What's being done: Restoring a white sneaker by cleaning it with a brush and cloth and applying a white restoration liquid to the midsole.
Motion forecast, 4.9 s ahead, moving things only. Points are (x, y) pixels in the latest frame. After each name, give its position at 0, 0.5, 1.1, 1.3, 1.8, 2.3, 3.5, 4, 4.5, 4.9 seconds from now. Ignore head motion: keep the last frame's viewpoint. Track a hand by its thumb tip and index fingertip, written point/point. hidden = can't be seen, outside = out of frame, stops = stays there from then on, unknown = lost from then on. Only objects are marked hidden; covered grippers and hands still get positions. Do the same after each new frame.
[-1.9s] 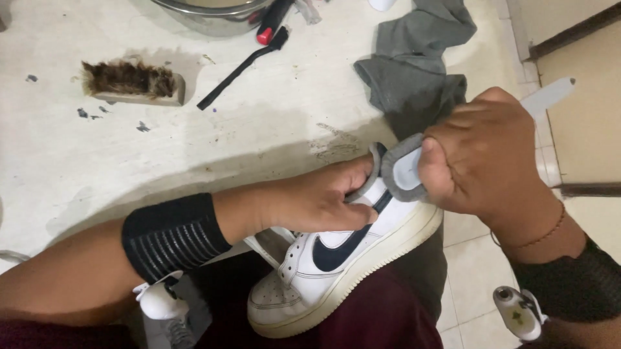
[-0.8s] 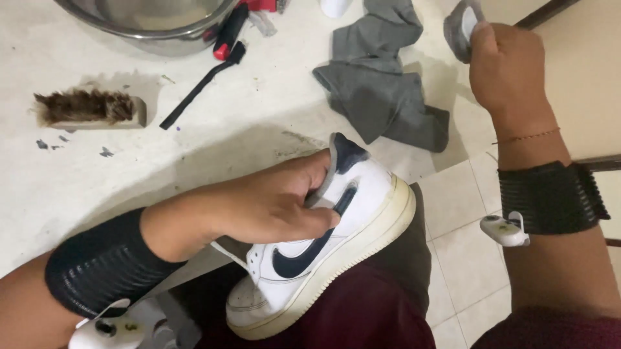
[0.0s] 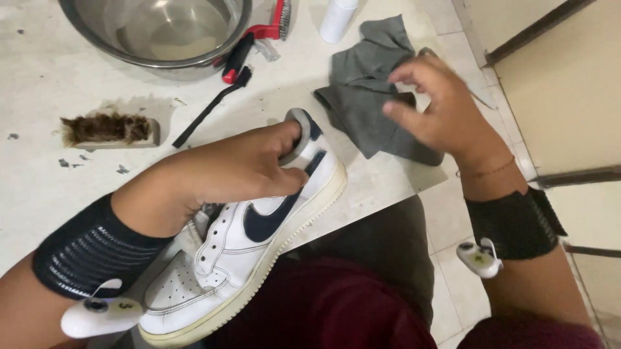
white sneaker with navy swoosh: (250, 233) (246, 230) (249, 225) (246, 220) (247, 221) (257, 210) (328, 145) (328, 140) (321, 142) (304, 102)
grey cloth: (371, 121) (352, 118) (293, 170) (315, 162) (319, 154) (319, 146) hidden hidden hidden (211, 233)
left hand: (305, 177)/(300, 153) (295, 175)/(309, 164) (293, 162)/(306, 150) (292, 159)/(305, 145) (296, 163)/(305, 152) (285, 159)/(286, 151) (330, 172)/(349, 44) (331, 167)/(345, 39) (315, 183)/(358, 49) (279, 149)/outside
right hand: (390, 104)/(392, 79) (361, 133)/(358, 117) (308, 151)/(294, 116) (318, 131)/(308, 122) (322, 117)/(310, 108) (345, 118)/(342, 110) (499, 62)/(488, 35) (487, 92)/(489, 23) (419, 121)/(379, 88) (315, 188)/(287, 167)

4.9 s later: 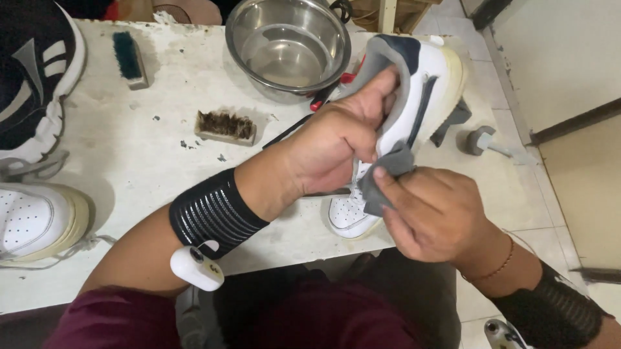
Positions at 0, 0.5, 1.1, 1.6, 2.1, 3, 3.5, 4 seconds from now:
white sneaker with navy swoosh: (400, 131) (382, 135) (388, 140) (379, 136) (413, 153) (357, 192) (374, 199) (358, 188)
grey cloth: (386, 176) (374, 198) (409, 225) (393, 186) (472, 197) (416, 185) stops
left hand: (377, 160)/(431, 67) (366, 144)/(411, 54) (361, 145)/(415, 67) (354, 133)/(403, 71) (394, 194)/(403, 158) (307, 222)/(301, 221) (381, 193)/(345, 194) (382, 160)/(354, 160)
right hand: (389, 199)/(375, 176) (384, 212)/(366, 196) (430, 220)/(413, 205) (401, 186)/(395, 159) (469, 186)/(458, 177) (412, 184)/(410, 167) stops

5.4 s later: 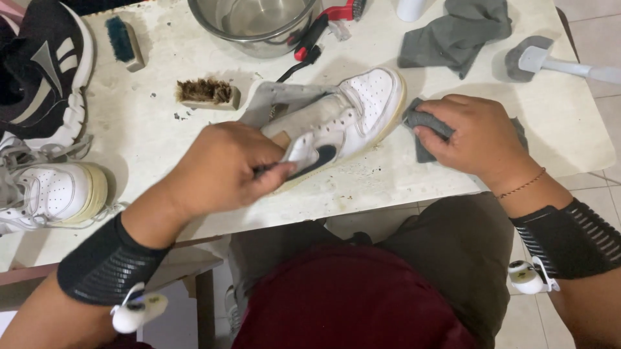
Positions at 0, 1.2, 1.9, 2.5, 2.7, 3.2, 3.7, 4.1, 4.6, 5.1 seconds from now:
white sneaker with navy swoosh: (325, 134) (314, 145) (308, 146) (300, 147) (297, 144) (285, 146) (293, 148) stops
grey long-handled sponge brush: (568, 67) (568, 67) (568, 67) (574, 53) (586, 29) (451, 63) (404, 92) (421, 93) (437, 96) (436, 99)
grey cloth: (432, 129) (341, 81) (330, 90) (299, 90) stops
left hand: (293, 168)/(275, 182) (288, 141)/(254, 134) (290, 144)/(256, 136) (288, 143)/(252, 134) (286, 143)/(251, 135) (272, 146)/(255, 145) (278, 150)/(261, 148) (279, 154)/(276, 160) stops
right hand: (422, 129)/(418, 108) (418, 111)/(424, 96) (422, 121)/(424, 94) (564, 62)/(570, 62) (572, 42)/(561, 39) (451, 67)/(435, 98) (375, 117)/(434, 115) (371, 142)/(419, 143) (380, 135)/(432, 139) (381, 131)/(429, 137)

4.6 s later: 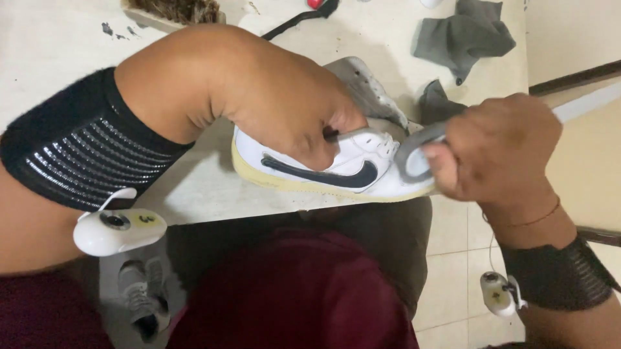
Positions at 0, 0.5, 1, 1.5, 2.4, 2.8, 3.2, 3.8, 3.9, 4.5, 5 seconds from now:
grey long-handled sponge brush: (505, 131) (503, 134) (491, 144) (475, 159) (498, 139) (499, 148) (486, 148) (538, 121) (530, 128) (466, 149) (529, 96)
left hand: (321, 159)/(312, 165) (323, 157)/(310, 161) (327, 156)/(311, 162) (330, 156)/(308, 157) (327, 169)/(315, 176) (327, 169)/(311, 172) (331, 170)/(312, 172) (322, 147)/(304, 120) (323, 145)/(304, 115) (326, 160)/(301, 151) (319, 146)/(290, 129)
right hand: (425, 152)/(463, 165) (427, 149)/(461, 162) (432, 156)/(455, 168) (417, 171)/(440, 187) (427, 151)/(467, 174) (418, 162)/(458, 185) (410, 165)/(448, 190) (550, 86)/(557, 149) (544, 91)/(564, 153) (417, 168)/(428, 178) (502, 111)/(508, 122)

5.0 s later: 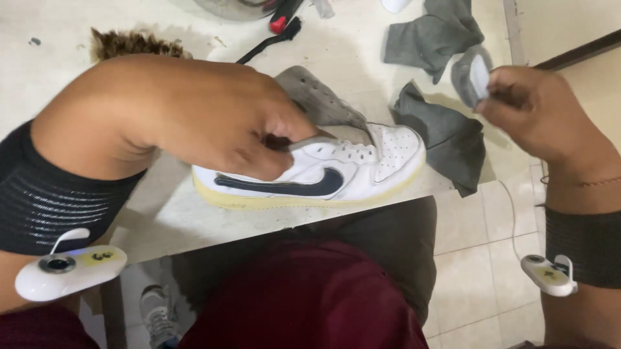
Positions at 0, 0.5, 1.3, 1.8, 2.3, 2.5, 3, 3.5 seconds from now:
white sneaker with navy swoosh: (315, 163) (335, 172) (320, 183) (316, 183) (318, 183) (318, 180) stops
grey long-handled sponge brush: (500, 85) (462, 141) (454, 140) (427, 141) (415, 149) (417, 155) (446, 135) (418, 156)
left hand: (282, 164)/(249, 153) (307, 238)/(340, 183) (307, 204)/(351, 176) (306, 202)/(347, 181) (307, 200)/(353, 176) (306, 196)/(353, 171) (307, 192)/(351, 166) (303, 192)/(340, 181)
right hand: (478, 103)/(485, 113) (463, 140)/(421, 144) (406, 153)/(410, 173) (389, 153)/(384, 173) (400, 159)/(376, 182) (367, 178)/(371, 193) (399, 150)/(395, 170) (364, 182)/(373, 197)

